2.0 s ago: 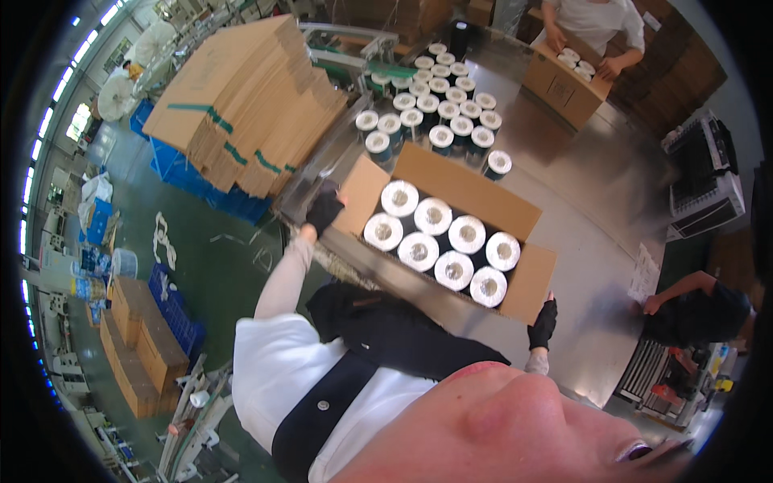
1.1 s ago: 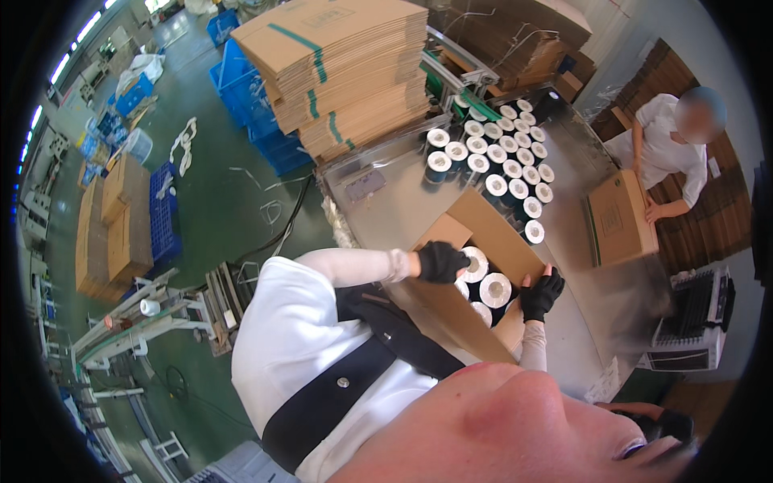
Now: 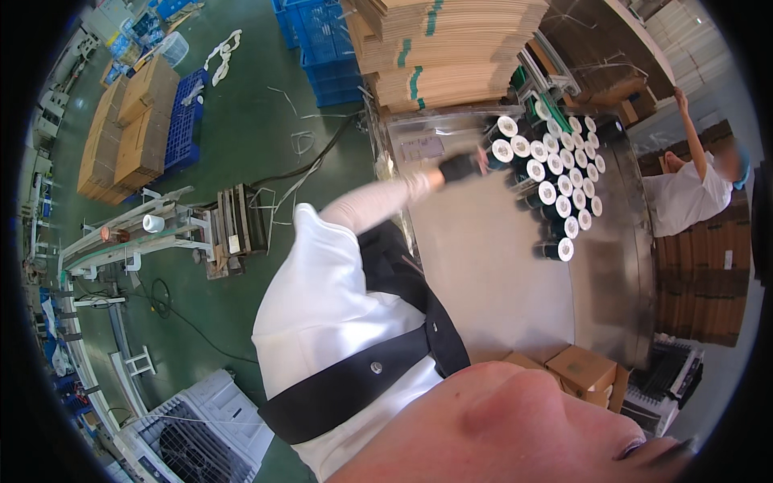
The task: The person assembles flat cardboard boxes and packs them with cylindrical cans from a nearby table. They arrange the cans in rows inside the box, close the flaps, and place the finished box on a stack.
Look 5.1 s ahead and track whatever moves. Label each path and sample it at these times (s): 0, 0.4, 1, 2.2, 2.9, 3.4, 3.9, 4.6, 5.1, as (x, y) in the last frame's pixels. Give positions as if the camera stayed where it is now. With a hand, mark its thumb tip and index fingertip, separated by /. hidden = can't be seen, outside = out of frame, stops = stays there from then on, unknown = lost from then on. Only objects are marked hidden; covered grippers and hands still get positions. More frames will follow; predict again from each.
cardboard box filled with rolls: (522, 361) (579, 346) stops
cardboard box with green stripe: outside outside (475, 50) (484, 257) (504, 265) (519, 282) (500, 279) (497, 269) (488, 212)
left hand: (486, 175)/(485, 168) (422, 19)/(390, 2) (547, 180)/(552, 173) (489, 164)/(482, 138) (487, 169)/(493, 153) (474, 246)/(490, 229) (501, 239)/(523, 228) (510, 223)/(523, 205) (473, 113)/(476, 119)
right hand: (526, 392)/(533, 396) (491, 340)/(500, 339) (553, 199)/(588, 193) (548, 386)/(551, 388) (542, 393)/(560, 392) (551, 343)/(557, 340) (553, 373)/(546, 359) (526, 346)/(529, 344) (477, 313)/(476, 313)

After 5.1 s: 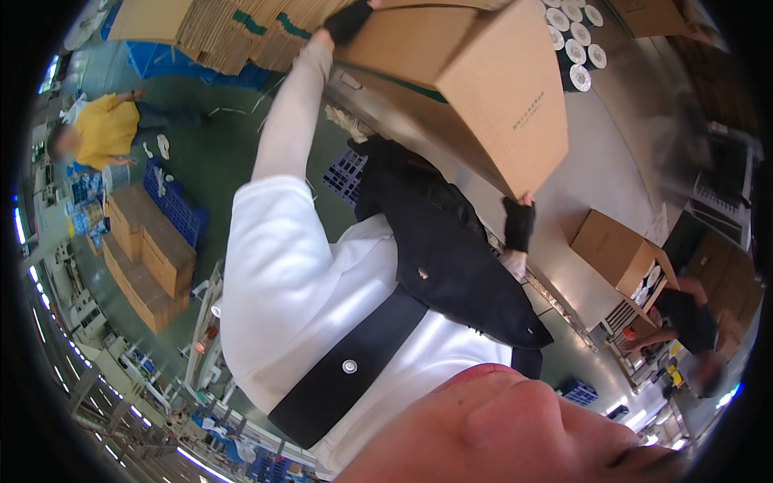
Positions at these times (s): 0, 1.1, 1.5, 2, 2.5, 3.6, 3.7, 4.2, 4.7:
cardboard box with green stripe: (465, 85) (541, 190) (580, 233) (583, 248) (582, 236) (591, 237) stops
left hand: (364, 0)/(375, 1) (489, 138)/(490, 109) (557, 205)/(551, 180) (555, 221)/(541, 195) (558, 219)/(545, 196) (575, 210)/(562, 190) (573, 209)/(561, 190) (571, 208)/(557, 191) (570, 207)/(555, 188)
right hand: (519, 196)/(519, 194) (607, 239)/(618, 244) (628, 266)/(627, 264) (626, 259)/(630, 259) (619, 247)/(627, 246) (628, 258)/(636, 251) stops

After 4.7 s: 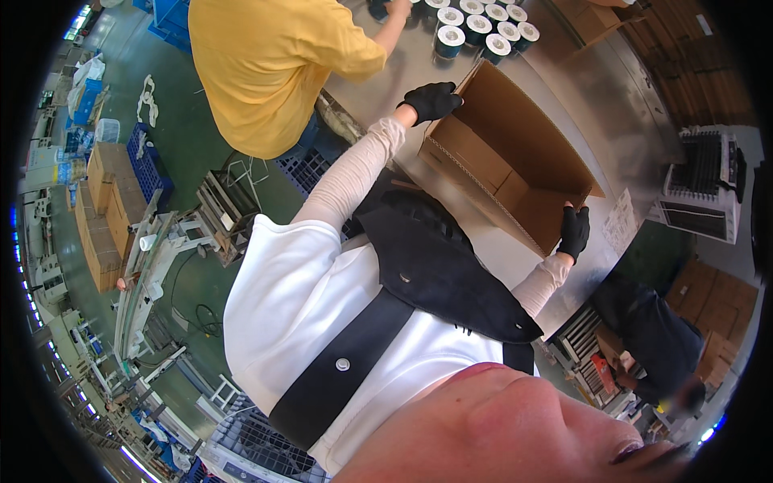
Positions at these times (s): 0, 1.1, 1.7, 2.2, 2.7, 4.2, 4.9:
cardboard box with green stripe: (510, 162) (513, 161) (508, 159) (509, 160) (506, 158) (491, 171) (445, 164)
left hand: (461, 102)/(449, 94) (461, 104)/(450, 95) (460, 104)/(447, 92) (461, 103)/(448, 93) (458, 103)/(445, 92) (415, 106)/(413, 110) (457, 97)/(437, 80)
right hand: (568, 203)/(581, 202) (568, 204)/(582, 204) (568, 204)/(580, 203) (568, 205)/(581, 204) (567, 203)/(581, 203) (573, 243)/(567, 235) (525, 224)/(522, 219)

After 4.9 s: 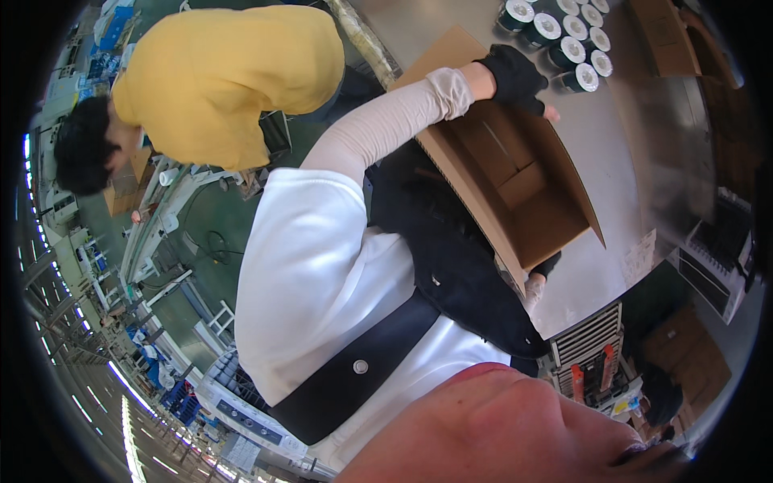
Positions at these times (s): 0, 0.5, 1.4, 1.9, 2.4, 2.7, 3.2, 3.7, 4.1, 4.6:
cardboard box with green stripe: (501, 163) (510, 155) (503, 111) (449, 84) (438, 69) stops
left hand: (545, 121)/(526, 88) (524, 86)/(518, 82) (501, 86)/(510, 69) (517, 15)/(499, 18) outside outside outside outside outside outside
right hand: (556, 240)/(554, 234) (579, 182)/(592, 177) (541, 152)/(564, 135) (536, 73)/(545, 89) (509, 31)/(513, 39) (500, 16)/(504, 22) (500, 13)/(504, 19) (492, 9)/(497, 15) stops

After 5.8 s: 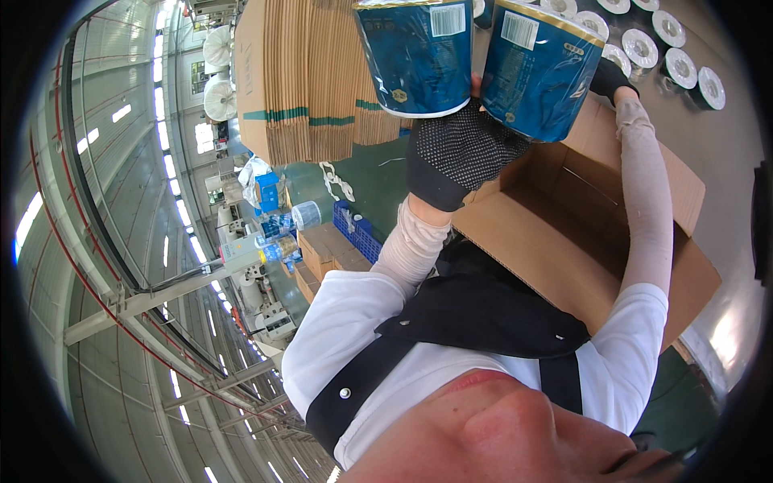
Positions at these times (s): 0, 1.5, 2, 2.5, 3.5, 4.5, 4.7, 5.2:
blue-wrapped paper roll: (417, 57) (562, 116) (553, 129) (546, 124) (510, 36) (561, 94) (559, 99) (552, 241)
blue-wrapped paper roll: (539, 72) (541, 33) (541, 38) (534, 42) outside outside (494, 0) (574, 186)
blue-wrapped paper roll: (614, 60) hidden hidden hidden (613, 73) (650, 74) (645, 65) (643, 294)
blue-wrapped paper roll: (639, 50) (639, 50) (639, 50) (639, 50) (639, 50) hidden hidden (693, 282)
left hand: (457, 93)/(494, 73) (536, 99)/(528, 65) (527, 110)/(523, 81) (523, 108)/(518, 79) (487, 28)/(471, 18) (506, 46)/(513, 28) (502, 64)/(502, 39) (547, 212)/(560, 204)
right hand: (579, 75)/(584, 72) (595, 43)/(561, 26) (580, 49)/(563, 23) (579, 44)/(558, 43) (613, 80)/(615, 72) (628, 86)/(630, 68) (669, 78)/(674, 57) (660, 313)/(670, 283)

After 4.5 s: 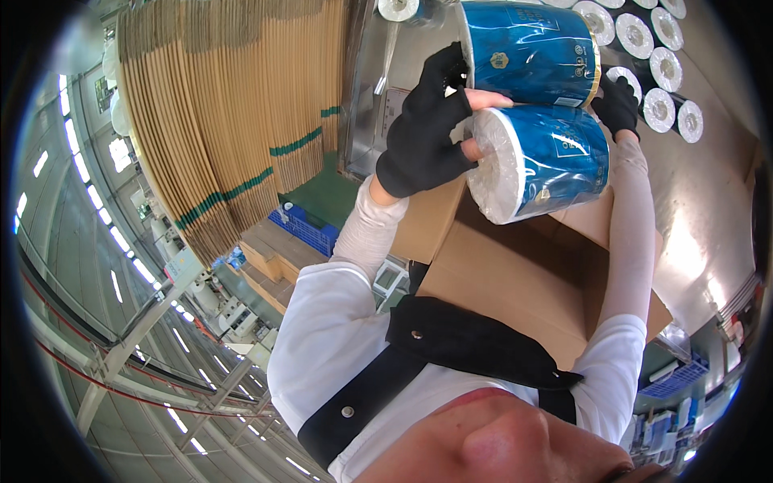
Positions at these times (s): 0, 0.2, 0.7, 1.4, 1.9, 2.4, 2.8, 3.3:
blue-wrapped paper roll: (537, 162) (537, 167) (513, 273) (499, 195) (506, 203) (506, 203) (506, 203) hidden
blue-wrapped paper roll: (528, 53) (497, 75) (545, 268) (515, 174) (518, 184) (520, 194) (522, 201) hidden
blue-wrapped paper roll: (621, 86) (626, 92) (597, 311) (541, 224) stops
blue-wrapped paper roll: hidden hidden (642, 299) (551, 190) (551, 190) (551, 190) (551, 190) hidden
blue-wrapped paper roll: hidden hidden (558, 56) (558, 56) (564, 58) (554, 74) (570, 314) hidden
blue-wrapped paper roll: hidden hidden hidden (522, 40) (516, 23) hidden hidden hidden
blue-wrapped paper roll: (657, 110) (657, 110) (657, 110) (657, 110) (648, 107) (690, 154) (610, 419) hidden
blue-wrapped paper roll: (688, 121) (688, 121) (688, 121) (688, 121) (683, 114) (717, 136) (625, 334) hidden
left hand: (497, 153)/(504, 106) (488, 185)/(490, 136) (510, 274)/(525, 273) (524, 236)/(537, 225) (563, 49)/(553, 23) (518, 43)/(513, 11) (588, 307)/(603, 312) (575, 235)/(587, 223)
right hand: (595, 100)/(599, 78) (654, 121)/(666, 99) (612, 333)/(621, 316) (604, 221)/(591, 197) (651, 104)/(671, 96) (722, 172)/(725, 150) (629, 386)/(648, 362) (582, 272)/(581, 256)

